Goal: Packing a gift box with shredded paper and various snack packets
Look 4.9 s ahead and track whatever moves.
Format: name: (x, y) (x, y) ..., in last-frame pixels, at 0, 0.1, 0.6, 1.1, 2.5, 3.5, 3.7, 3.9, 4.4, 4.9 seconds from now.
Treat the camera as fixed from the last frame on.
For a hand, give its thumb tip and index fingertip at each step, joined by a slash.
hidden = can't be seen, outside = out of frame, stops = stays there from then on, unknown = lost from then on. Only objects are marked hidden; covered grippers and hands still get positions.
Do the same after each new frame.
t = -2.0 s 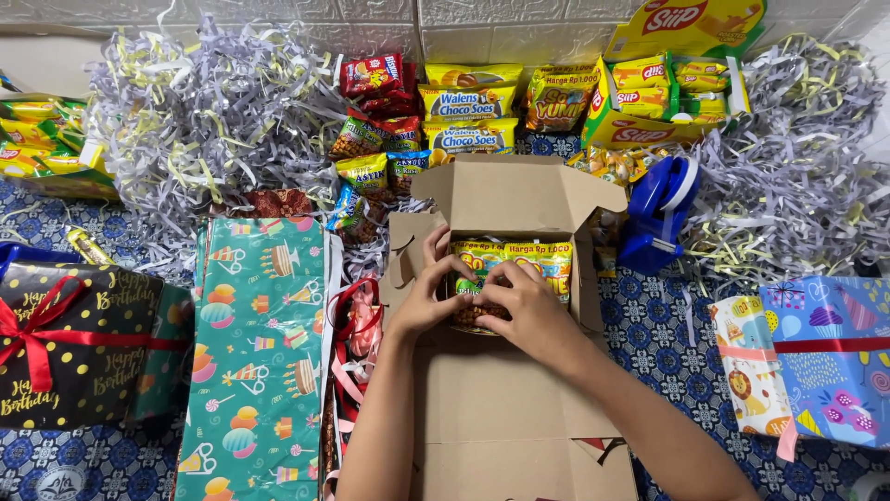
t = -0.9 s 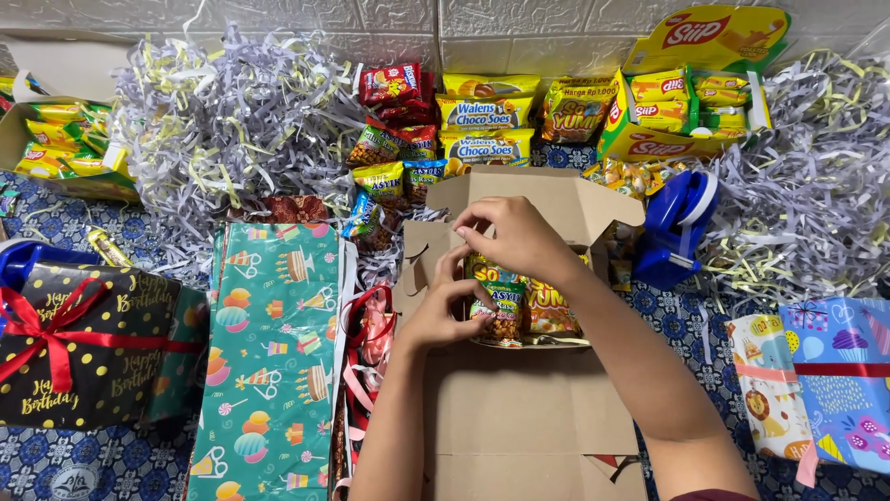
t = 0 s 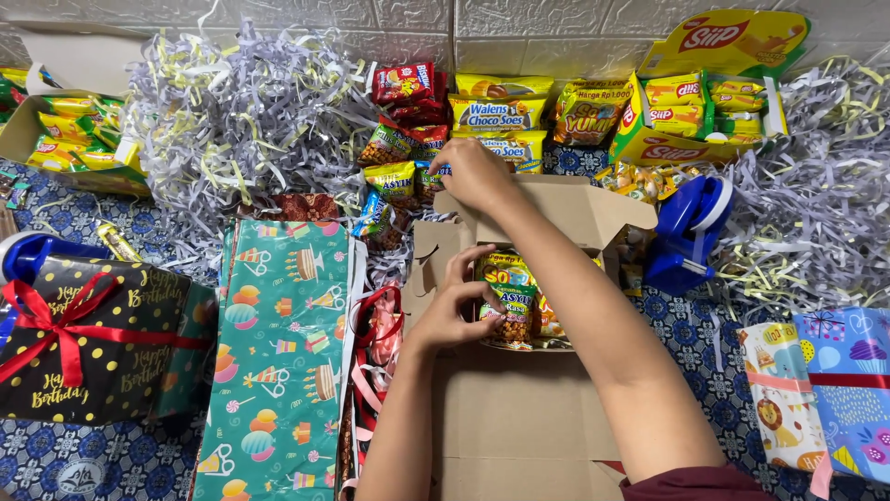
red-topped Asyik snack packet: (388, 145) (388, 145) (382, 124) (536, 210) (579, 315) (576, 316) (571, 317) (567, 317) (582, 312) (581, 313)
left hand: (503, 324)/(500, 311) (504, 325)/(501, 312) (502, 323)/(500, 308) (505, 325)/(506, 305) (571, 379)/(570, 341) (572, 344)/(570, 303) (572, 349)/(562, 310) (578, 357)/(557, 319) (577, 357)/(568, 303) (571, 345)/(578, 296)
right hand: (448, 175)/(435, 171) (435, 165)/(423, 158) (392, 129)/(400, 103) (547, 220)/(552, 182) (579, 301)/(578, 297) (582, 299)/(567, 281) (576, 306)/(561, 281) (576, 307)/(558, 283) (499, 199)/(487, 197) (417, 83)/(426, 95)

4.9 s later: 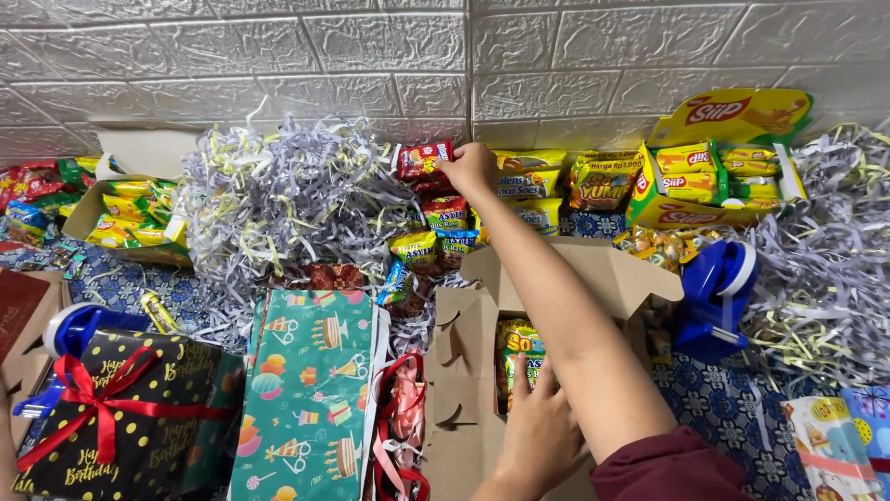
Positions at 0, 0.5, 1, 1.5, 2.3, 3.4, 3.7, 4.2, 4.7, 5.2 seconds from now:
red-topped Asyik snack packet: (606, 389) (606, 391) (610, 400) (606, 408) (605, 410) (593, 393) (608, 391) (611, 398) stops
red Biskuat biscuit packet: (424, 159) (524, 213) (537, 339) (525, 339) (518, 340) (529, 337) stops
red Biskuat biscuit packet: hidden (438, 168) (438, 168) (438, 168) (438, 168) (464, 152) (577, 256) (579, 347) (579, 340) (585, 343)
left hand: (597, 424)/(602, 371) (617, 442)/(616, 385) (613, 449)/(615, 389) (610, 457)/(596, 402) (611, 463)/(600, 404) (607, 454)/(608, 385) (613, 455)/(617, 385) (609, 460)/(619, 387) (607, 461)/(612, 389) (612, 455)/(611, 386)
right hand: (437, 162)/(446, 171) (527, 183)/(513, 170) (516, 326)/(510, 309) (511, 331)/(516, 326) (520, 350)/(514, 342) (480, 151)/(477, 144) (579, 224)/(563, 225) (559, 347)/(565, 323) (590, 354)/(581, 349) (607, 357)/(576, 350)

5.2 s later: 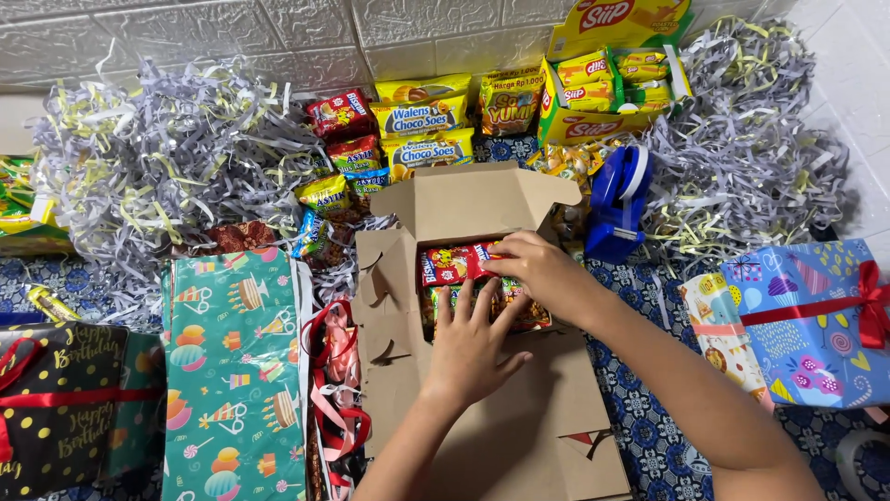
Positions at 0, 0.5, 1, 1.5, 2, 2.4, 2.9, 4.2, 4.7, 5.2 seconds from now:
green-topped Asyik snack packet: (451, 302) (451, 303) (450, 302) (451, 302) (438, 301) (452, 306) (468, 313) (462, 310) hidden hidden
red-topped Asyik snack packet: (524, 306) (525, 306) (515, 307) (516, 309) (510, 310) (504, 313) (512, 306) (512, 306) hidden hidden
left hand: (530, 357)/(524, 295) (535, 358)/(530, 300) (536, 363)/(524, 308) (529, 355)/(525, 308) (482, 325)/(496, 297) (480, 334)/(474, 305) (469, 314)/(470, 290) (397, 208)/(339, 185) (454, 352)/(454, 283) (475, 348)/(475, 298)
right hand: (519, 270)/(490, 268) (501, 276)/(491, 269) (505, 286)/(498, 270) (508, 290)/(504, 275) (512, 309)/(505, 279) (509, 326)/(514, 298) (514, 313)/(511, 278) (519, 182)/(540, 138) (564, 286)/(536, 293) (520, 347)/(507, 318)

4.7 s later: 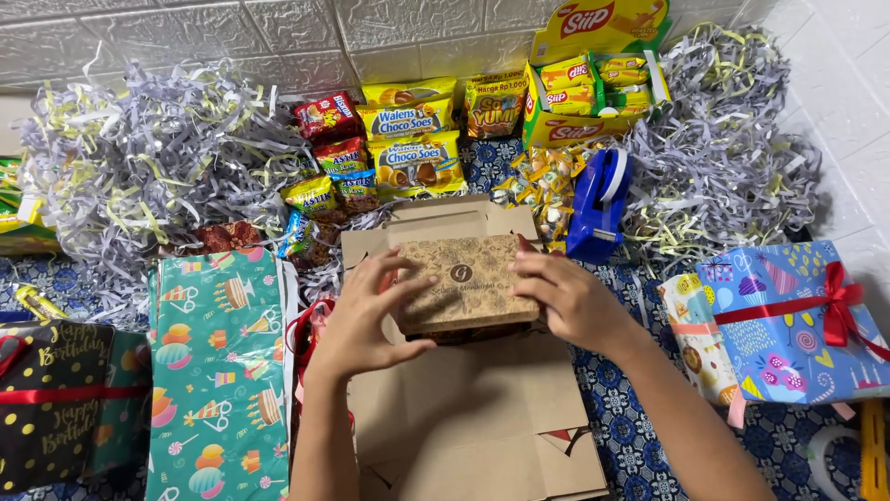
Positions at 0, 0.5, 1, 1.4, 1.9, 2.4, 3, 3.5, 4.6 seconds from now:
left hand: (433, 351)/(433, 284) (455, 347)/(455, 298) (452, 334)/(450, 302) (447, 331)/(453, 307) (451, 339)/(443, 304) (447, 334)/(449, 314) (451, 344)/(449, 310) (445, 334)/(446, 310) (436, 328)/(448, 319)
right hand: (540, 287)/(512, 294) (498, 346)/(485, 318) (496, 330)/(490, 315) (504, 336)/(494, 329) (494, 344)/(485, 321) (500, 344)/(488, 322) (497, 341)/(490, 322) stops

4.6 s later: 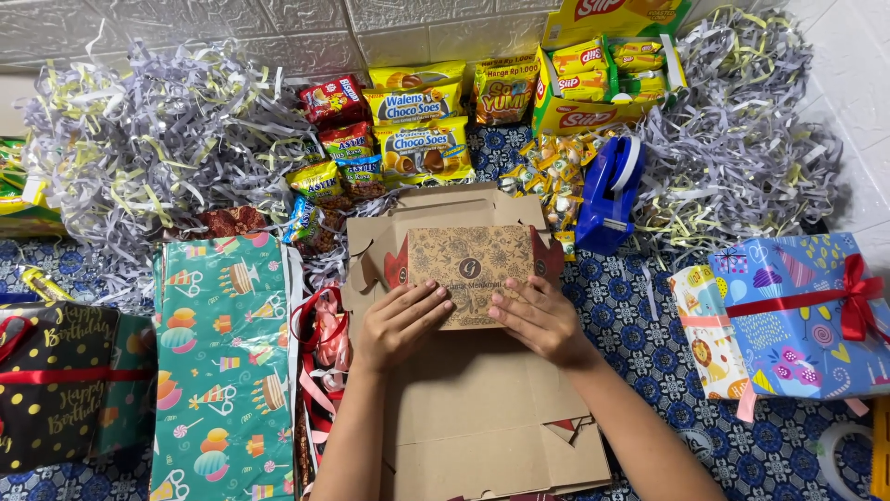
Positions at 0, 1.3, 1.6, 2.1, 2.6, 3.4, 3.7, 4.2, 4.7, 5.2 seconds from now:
patterned brown cardboard gift box: (471, 277) (470, 263) (472, 265) (473, 262) (463, 248) (465, 241) stops
left hand: (441, 316)/(453, 307) (470, 298)/(490, 282) (472, 306)/(496, 292) (486, 311)/(495, 292) (430, 284)/(458, 277) (448, 288)/(440, 242) (483, 323)/(442, 242) (471, 313)/(440, 245) (475, 307)/(440, 256) (476, 309)/(439, 259)
right hand: (498, 325)/(489, 312) (525, 297)/(500, 295) (518, 329)/(503, 295) (509, 303)/(505, 290) (496, 314)/(477, 302) (468, 318)/(461, 322) (511, 330)/(484, 292) (513, 302)/(472, 287) (494, 295)/(492, 261) (505, 275)/(484, 273)

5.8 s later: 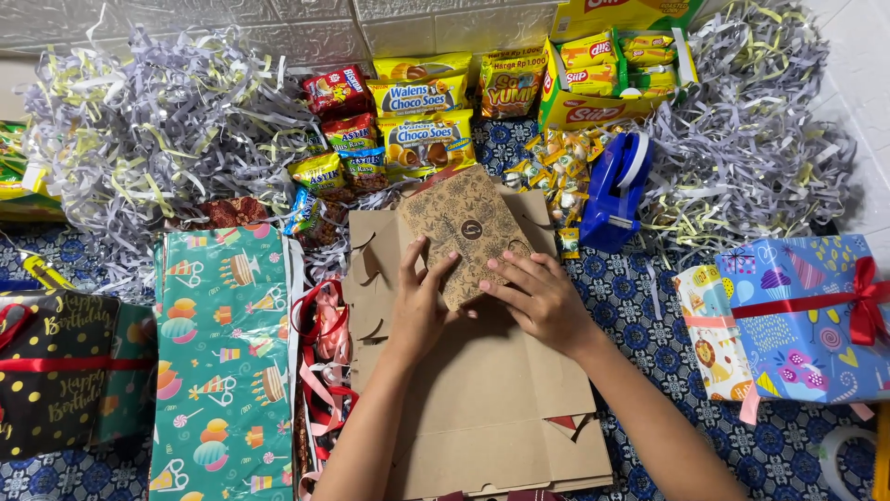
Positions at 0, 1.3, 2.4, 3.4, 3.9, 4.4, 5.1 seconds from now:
left hand: (477, 314)/(454, 253) (463, 286)/(415, 252) (433, 286)/(439, 252) (465, 277)/(466, 255) (448, 268)/(469, 258) (435, 266)/(389, 221) (459, 282)/(405, 225)
right hand: (500, 291)/(478, 283) (533, 264)/(510, 233) (559, 207)/(553, 171) (514, 251)/(483, 246) (494, 270)/(483, 246) (499, 264)/(491, 254) (519, 230)/(508, 237)

